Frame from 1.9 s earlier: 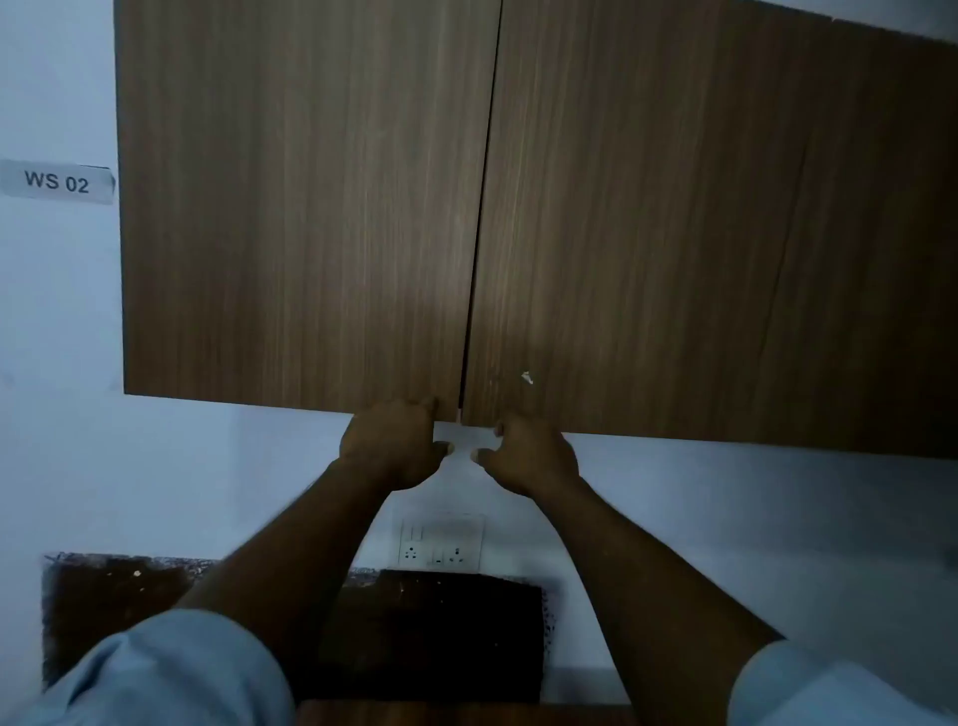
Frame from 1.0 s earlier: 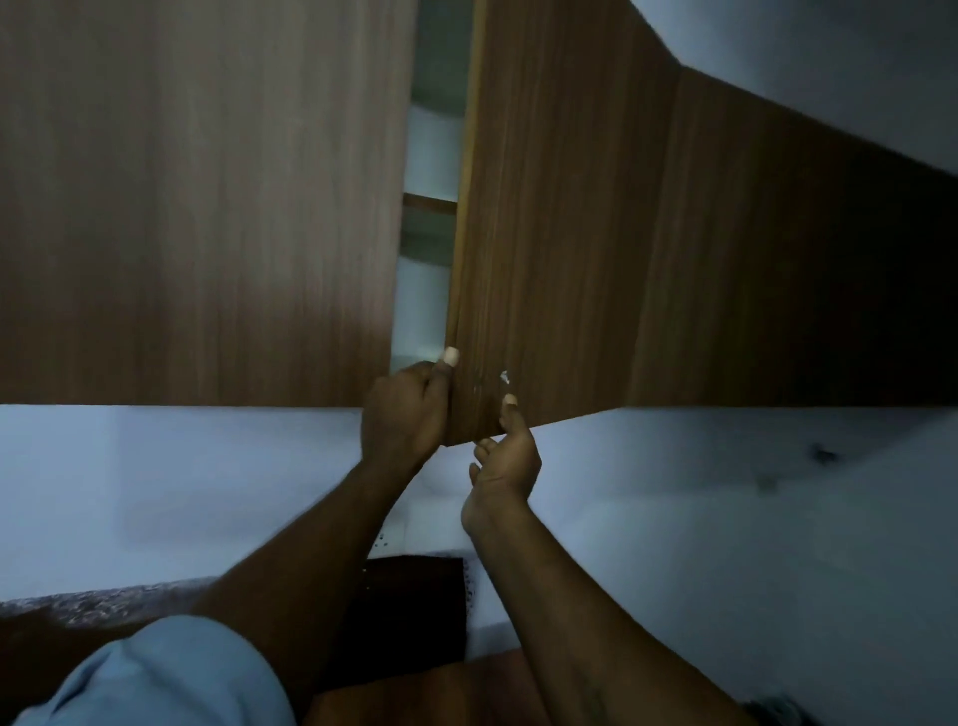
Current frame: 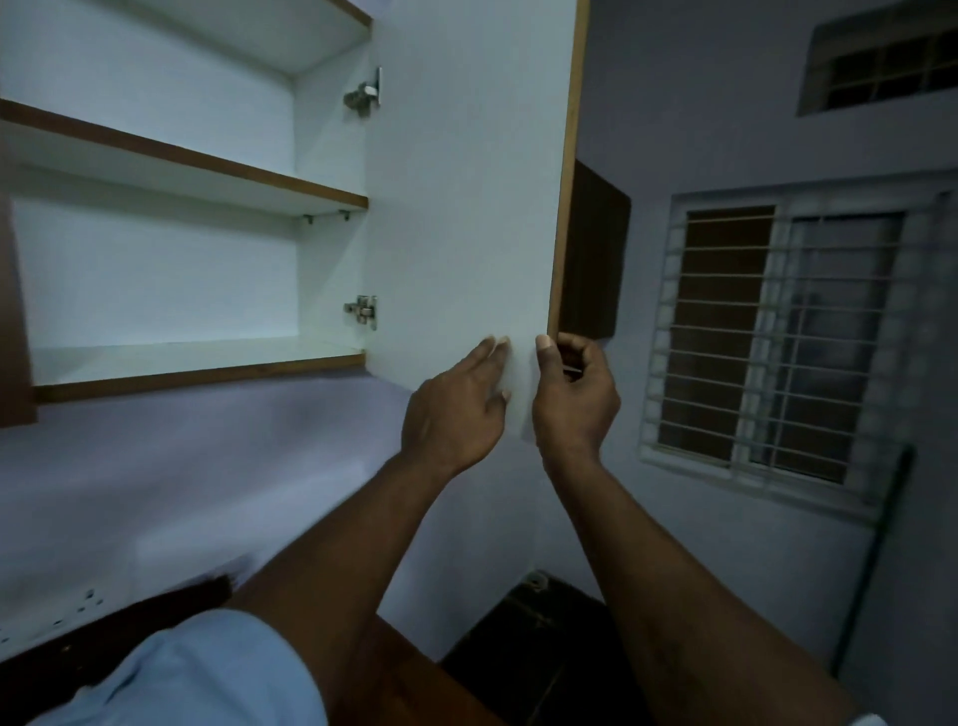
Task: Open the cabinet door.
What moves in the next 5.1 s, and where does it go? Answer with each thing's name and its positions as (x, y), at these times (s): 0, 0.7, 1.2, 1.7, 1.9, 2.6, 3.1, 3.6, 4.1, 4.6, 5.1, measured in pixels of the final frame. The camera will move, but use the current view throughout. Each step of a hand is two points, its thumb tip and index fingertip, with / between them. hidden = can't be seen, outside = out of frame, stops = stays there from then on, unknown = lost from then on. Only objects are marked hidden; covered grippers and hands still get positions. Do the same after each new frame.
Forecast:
right wooden cabinet door: (464, 187) (487, 226) (489, 219) (445, 292) stops
left wooden cabinet door: (12, 314) (12, 314) (12, 314) (12, 314) (12, 314) outside hidden hidden hidden hidden hidden
left hand: (508, 384)/(502, 329) (557, 396)/(562, 334) (500, 409)/(511, 365) (169, 428)/(169, 415) (12, 456)/(33, 420) outside outside unknown
right hand: (549, 336)/(554, 337) (592, 379)/(611, 340) (527, 365)/(524, 340) (245, 421)/(253, 384) (115, 425)/(134, 373) outside/(17, 397) outside unknown

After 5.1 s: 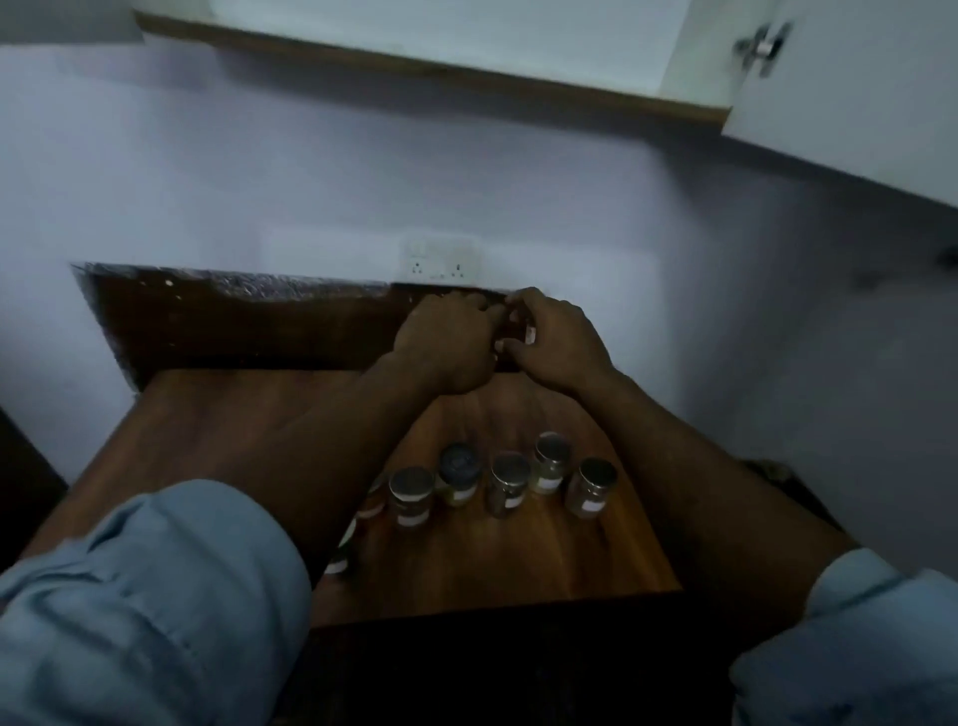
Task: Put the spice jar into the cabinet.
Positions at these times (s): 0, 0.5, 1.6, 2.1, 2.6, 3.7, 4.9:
steel-lidded jar of reddish-brown spice: (591, 486) (591, 471) (628, 289) (688, 8) (675, 48) (694, 50) hidden
left hand: (499, 351)/(502, 309) (569, 466)/(575, 437) (627, 316)/(614, 288) (679, 64)/(657, 12) (643, 90)/(652, 40) (650, 86)/(665, 63) (516, 446)/(525, 409)
right hand: (500, 345)/(510, 305) (585, 449)/(594, 435) (615, 316)/(651, 269) (666, 31)/(700, 15) (685, 48)/(680, 59) (687, 63)/(713, 61) (522, 428)/(526, 413)

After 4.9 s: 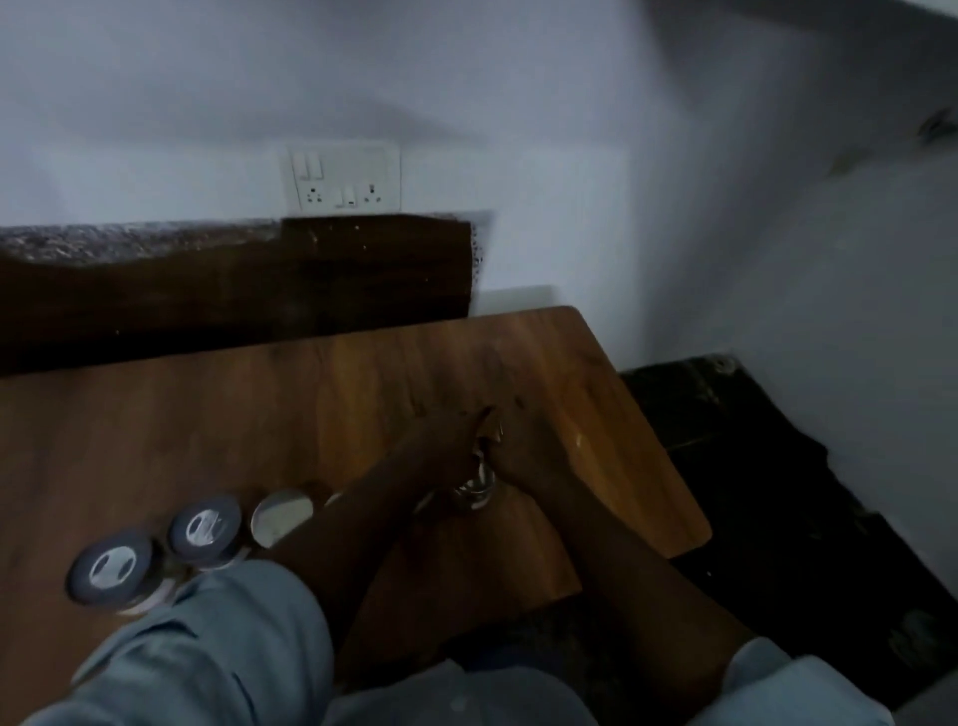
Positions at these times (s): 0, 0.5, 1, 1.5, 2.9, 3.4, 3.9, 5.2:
steel-lidded jar of green spice: hidden hidden (532, 333) outside outside stops
steel-lidded jar with a little black spice: (473, 485) (473, 485) (473, 485) hidden hidden hidden (472, 379) outside

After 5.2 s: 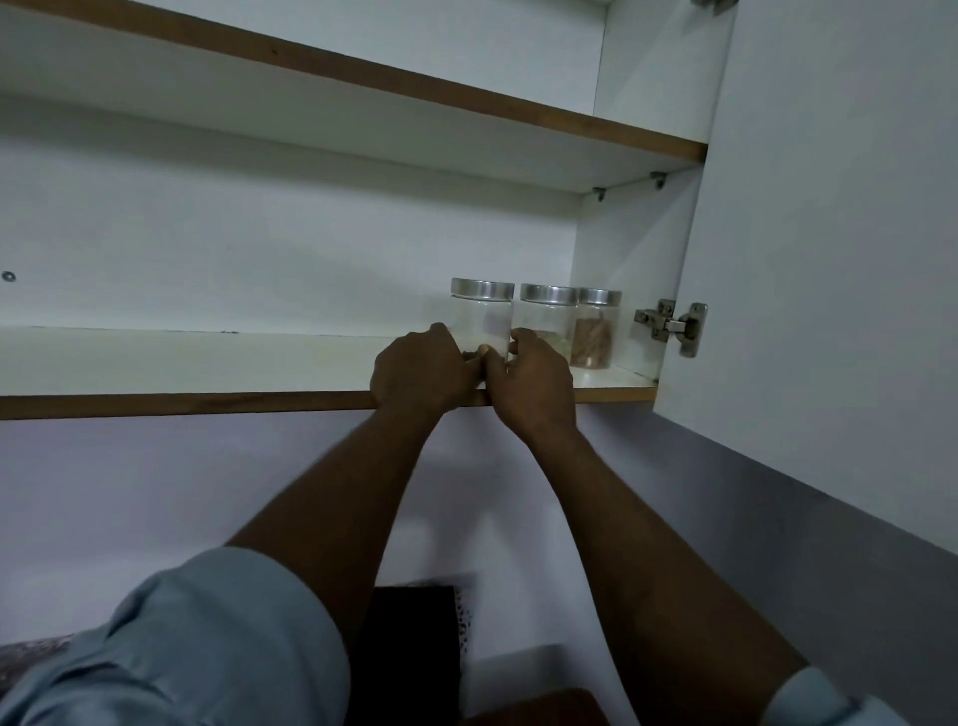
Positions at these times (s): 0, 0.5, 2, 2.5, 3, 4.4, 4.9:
grey-lidded jar with tan powder and spoon: hidden hidden hidden (386, 453) (403, 328) stops
left hand: (483, 348)/(442, 349) (452, 413)/(440, 362) unknown
right hand: (489, 347)/(507, 346) (439, 478)/(447, 419) unknown

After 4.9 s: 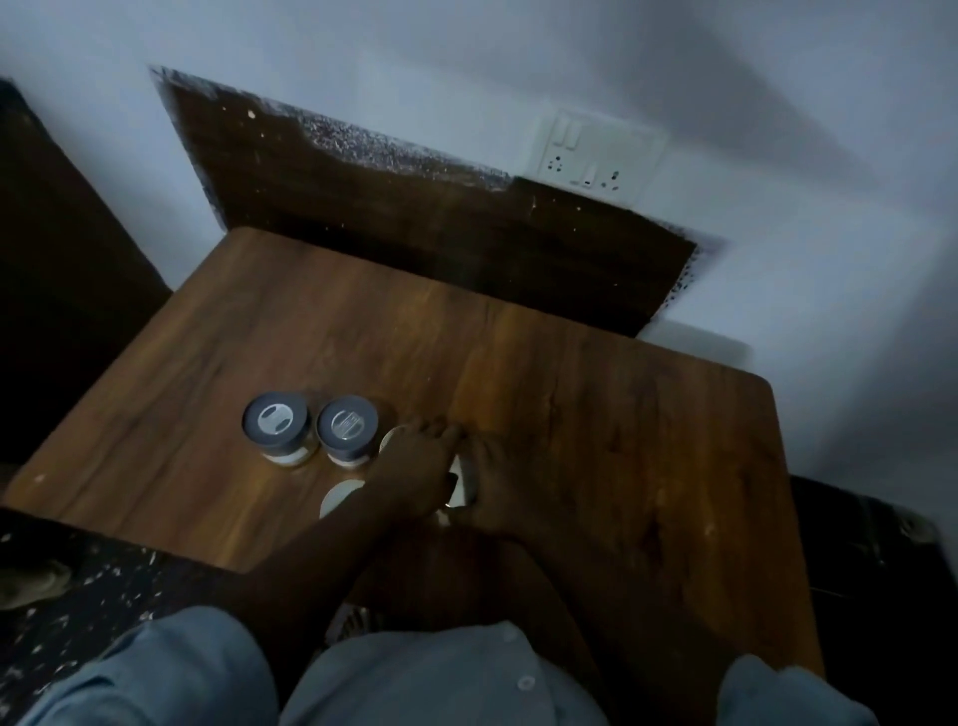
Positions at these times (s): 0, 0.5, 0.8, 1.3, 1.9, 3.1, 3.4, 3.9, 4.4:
steel-lidded jar of brown sticks: (481, 446) (490, 416) (555, 274) outside outside outside stops
steel-lidded jar of orange powder: (391, 442) (391, 442) (391, 442) (391, 442) (391, 442) (391, 442) (391, 442) (390, 459) (415, 353)

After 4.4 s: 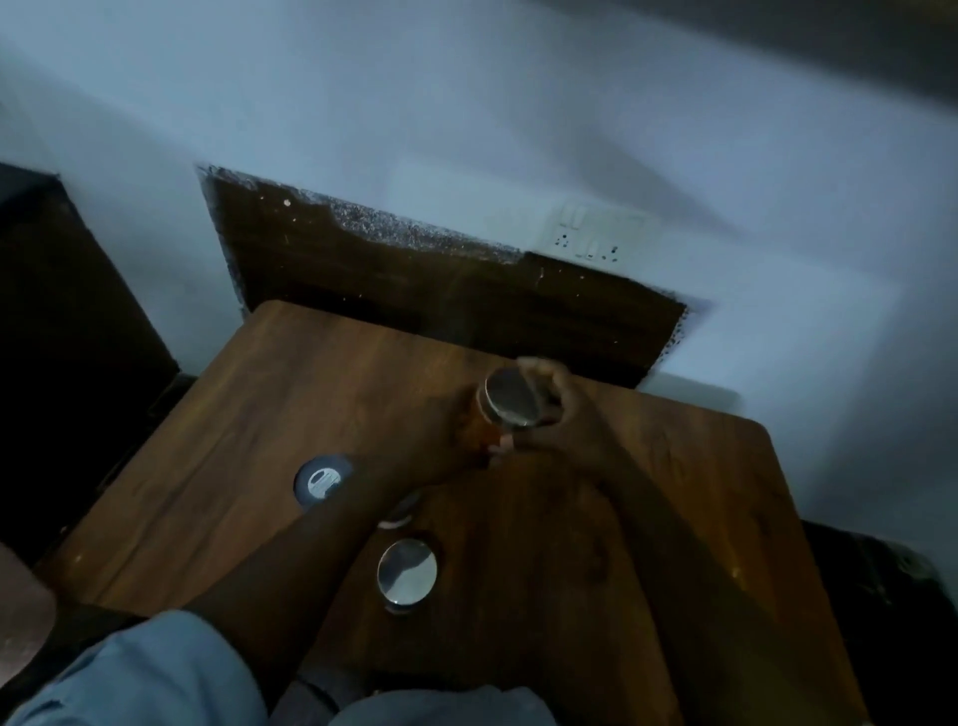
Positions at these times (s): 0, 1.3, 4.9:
steel-lidded jar of orange powder: (500, 410) outside outside
steel-lidded clear jar, nearly empty: (406, 576) hidden outside
left hand: (495, 450)/(500, 392) outside outside
right hand: (509, 442)/(523, 369) outside outside

